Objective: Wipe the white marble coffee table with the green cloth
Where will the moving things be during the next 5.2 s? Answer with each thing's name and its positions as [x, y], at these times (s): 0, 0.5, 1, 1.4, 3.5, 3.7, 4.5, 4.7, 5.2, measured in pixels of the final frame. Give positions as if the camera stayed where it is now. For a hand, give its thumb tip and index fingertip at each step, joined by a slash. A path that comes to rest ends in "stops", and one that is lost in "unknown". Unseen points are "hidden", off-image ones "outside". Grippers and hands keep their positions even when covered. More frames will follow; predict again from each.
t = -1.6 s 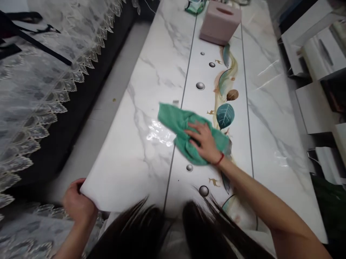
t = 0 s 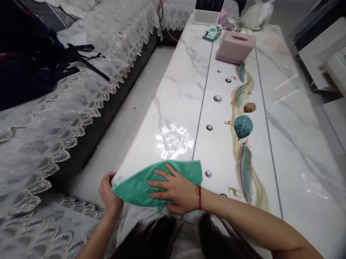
green cloth: [157, 184] [173, 89] [154, 117] outside [141, 174] [141, 176] [189, 93] [191, 93] [182, 120]
right hand: [169, 203]/[149, 198] [165, 87]/[163, 82] [135, 127]/[141, 125] [96, 205]/[100, 182] [224, 210]/[234, 195] unknown

